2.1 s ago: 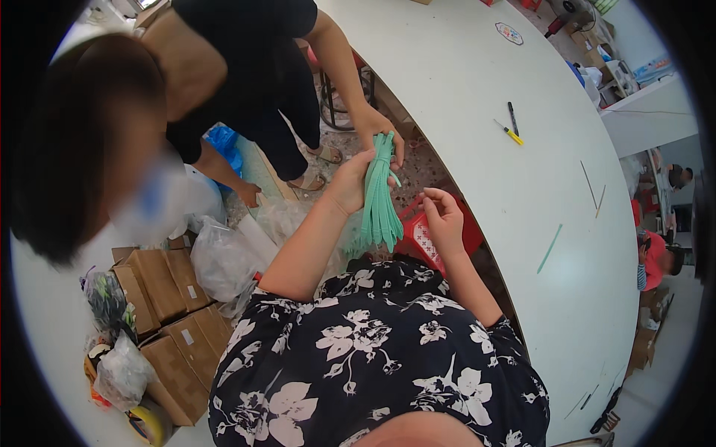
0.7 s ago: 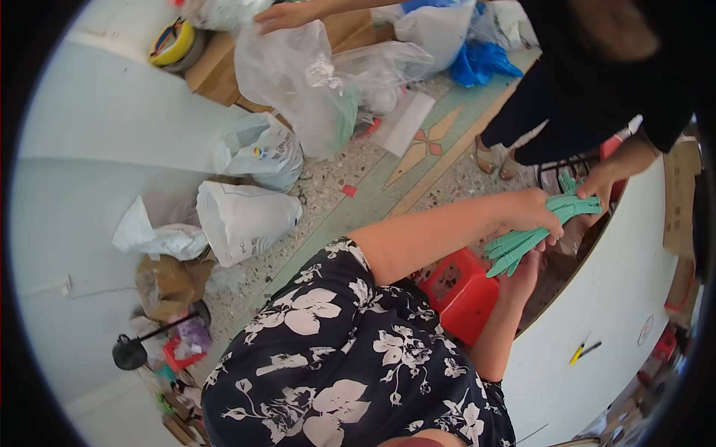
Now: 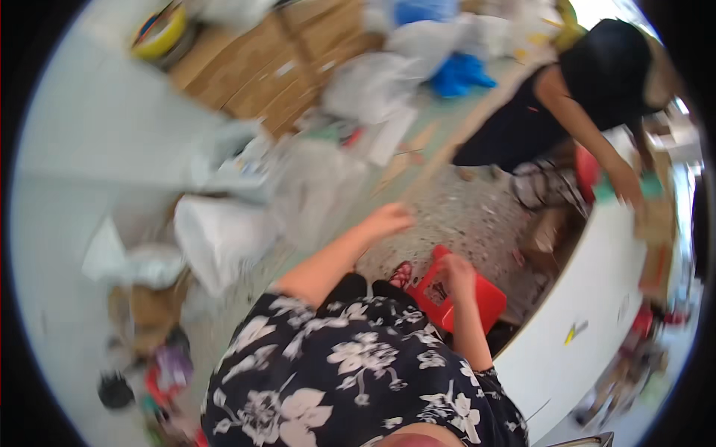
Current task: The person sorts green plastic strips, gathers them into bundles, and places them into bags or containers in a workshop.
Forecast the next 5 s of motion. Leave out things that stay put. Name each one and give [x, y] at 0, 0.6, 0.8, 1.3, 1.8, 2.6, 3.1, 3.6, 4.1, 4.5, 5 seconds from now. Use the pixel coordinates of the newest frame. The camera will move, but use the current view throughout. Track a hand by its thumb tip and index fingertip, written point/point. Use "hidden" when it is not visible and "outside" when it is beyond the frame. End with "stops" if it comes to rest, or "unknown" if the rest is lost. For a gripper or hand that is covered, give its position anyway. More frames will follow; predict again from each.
left hand: [409, 225]/[409, 222] [307, 273]/[304, 274] [313, 262]/[313, 261] [320, 272]/[320, 270] [300, 270]/[300, 269] [303, 226]/[305, 222] [300, 226]/[299, 221] [375, 214]/[372, 207] [391, 199]/[388, 190] [399, 202]/[397, 194] [403, 203]/[400, 195]
right hand: [448, 259]/[443, 262] [402, 307]/[407, 304] [411, 296]/[417, 292] [444, 318]/[447, 318] [414, 317]/[417, 316] [395, 294]/[402, 294] [411, 288]/[414, 287] [457, 254]/[458, 255] [561, 259]/[564, 262] [555, 262]/[558, 266] unknown

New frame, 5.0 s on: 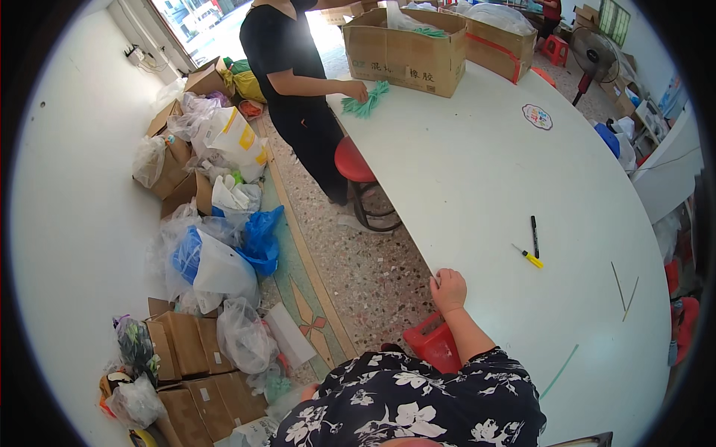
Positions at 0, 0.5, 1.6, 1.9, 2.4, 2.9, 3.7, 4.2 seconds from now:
left hand: [324, 388]/[320, 384] [320, 382]/[316, 381] [309, 297]/[309, 299] [312, 293]/[313, 297] [327, 270]/[327, 271] [325, 252]/[326, 253] [309, 252]/[308, 251] [396, 350]/[400, 349]

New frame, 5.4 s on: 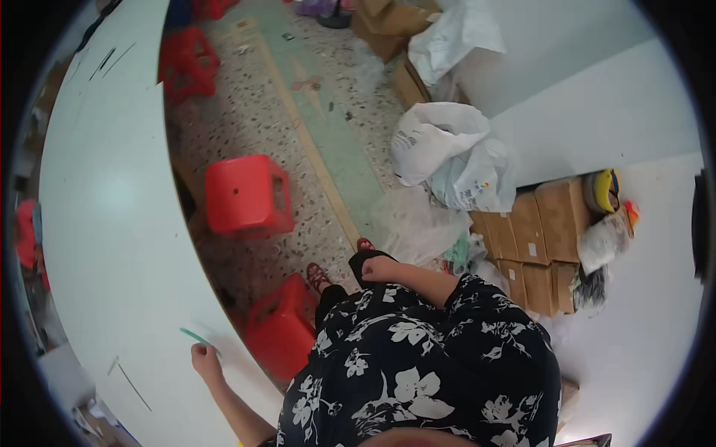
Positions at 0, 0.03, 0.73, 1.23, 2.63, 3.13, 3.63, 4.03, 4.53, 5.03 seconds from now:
single green strip: [198, 339] [207, 329] [449, 167] [459, 118] [457, 128] [438, 133] [446, 103] [446, 94] [437, 99] [428, 104]
white sack with blue print: [453, 39] [453, 39] [453, 39] [453, 39] [453, 39] [453, 39] [472, 39] [429, 31] stops
large empty clear plastic bag: hidden hidden [457, 94] [457, 94] [457, 94] [457, 94] [457, 94] [457, 94] [457, 94] [435, 113]
left hand: [209, 346]/[207, 348] [216, 334]/[213, 335] [435, 190]/[433, 191] [425, 123]/[418, 127] [431, 88]/[426, 89] [432, 54]/[428, 54] [485, 59]/[491, 46] [433, 49]/[434, 44] [427, 47]/[427, 42] [430, 44]/[423, 38]
right hand: [364, 281]/[367, 277] [363, 276]/[366, 272] [438, 170]/[428, 174] [459, 122]/[452, 121] [439, 123]/[436, 135] [431, 136]/[432, 145] [440, 108]/[441, 112] [441, 100]/[441, 102] [458, 77]/[466, 73] [426, 108]/[424, 112]

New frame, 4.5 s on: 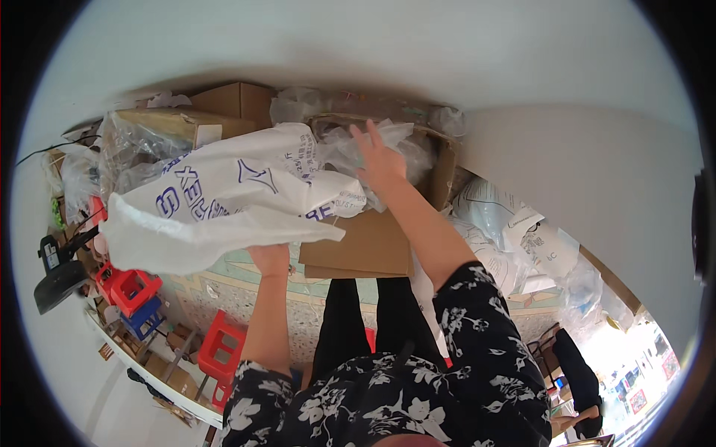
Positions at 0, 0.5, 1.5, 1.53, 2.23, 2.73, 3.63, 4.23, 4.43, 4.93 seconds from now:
single green strip: [397, 278] [392, 267] [500, 281] [499, 281] [416, 215] [348, 167] [519, 369] outside outside outside
white sack with blue print: [229, 199] [229, 192] [223, 287] [224, 290] [246, 292] [246, 301] [287, 314] [335, 327] [385, 335] [385, 335]
large empty clear plastic bag: [375, 154] [399, 207] [434, 188] [433, 186] stops
clear bag holding green strips: hidden hidden [325, 132] [325, 132] [306, 131] [324, 169] [582, 303] outside outside outside
left hand: [281, 228]/[266, 215] [276, 223]/[254, 217] [240, 303]/[233, 292] [239, 305]/[233, 294] [243, 325]/[245, 318] [244, 336]/[249, 328] [257, 356]/[254, 319] [362, 279]/[368, 269] [403, 370]/[406, 358] [416, 442]/[426, 441]
right hand: [364, 171]/[361, 134] [396, 267]/[397, 263] [502, 262]/[503, 264] [502, 261]/[502, 263] [310, 144]/[311, 141] [351, 145]/[355, 153] [545, 346]/[549, 360] outside outside outside

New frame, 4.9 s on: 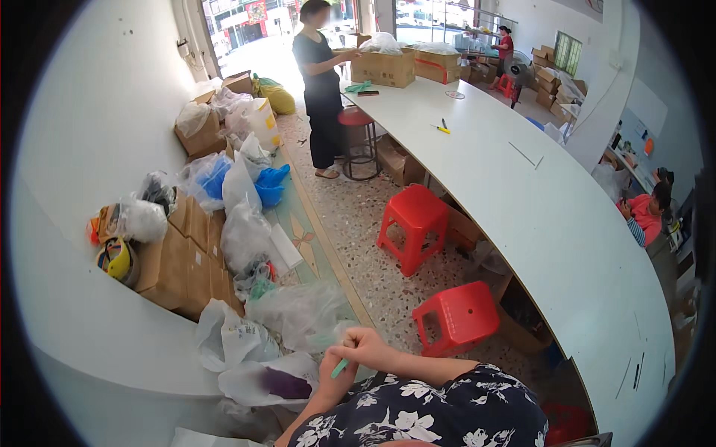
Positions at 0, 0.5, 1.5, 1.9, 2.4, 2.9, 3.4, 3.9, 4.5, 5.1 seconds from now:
single green strip: [340, 367] [343, 266] [350, 158] [342, 147] [330, 138] hidden hidden hidden hidden hidden
clear bag holding green strips: [345, 346] [395, 260] [329, 139] [324, 126] [315, 116] [330, 103] [351, 51] [375, 67] [374, 99] [370, 94]
left hand: [359, 362]/[349, 353] [358, 275]/[364, 285] [324, 149]/[319, 149] [312, 141]/[309, 145] [314, 119]/[316, 121] [332, 98]/[333, 99] [347, 45]/[349, 47] [363, 49]/[365, 51] [348, 103]/[353, 109] [348, 158]/[346, 162]
right hand: [332, 350]/[354, 351] [354, 303]/[369, 297] [340, 162]/[343, 159] [335, 144]/[338, 147] [333, 131]/[326, 135] [326, 130]/[325, 133] [358, 71]/[359, 71] [380, 93]/[381, 93] [358, 140]/[360, 142] [352, 176]/[355, 179]

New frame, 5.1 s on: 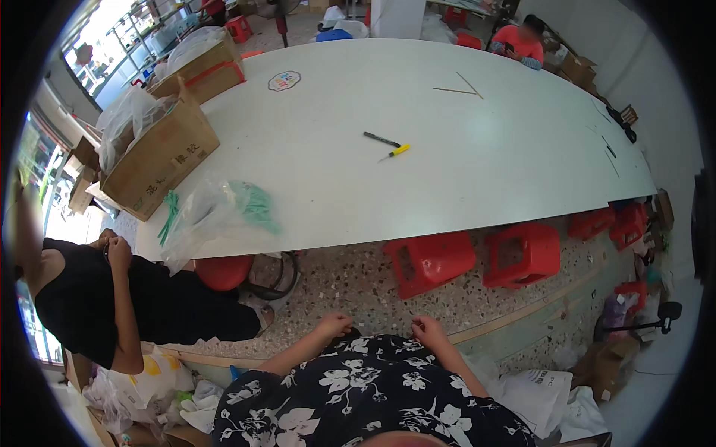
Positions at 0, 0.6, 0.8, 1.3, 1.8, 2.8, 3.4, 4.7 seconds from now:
pair of thin wooden sticks: [462, 88] [462, 88] [462, 88] [462, 88] [462, 88] [460, 85] [460, 88] [500, 160]
left hand: [347, 319]/[347, 322] [456, 278]/[454, 271] [465, 228]/[463, 215] [461, 190]/[449, 176] stops
right hand: [412, 327]/[413, 322] [503, 341]/[504, 338] [501, 340]/[500, 338] [537, 265]/[536, 264] [483, 126]/[481, 125] [469, 96]/[469, 96] [466, 101]/[469, 101] [510, 183]/[506, 190]

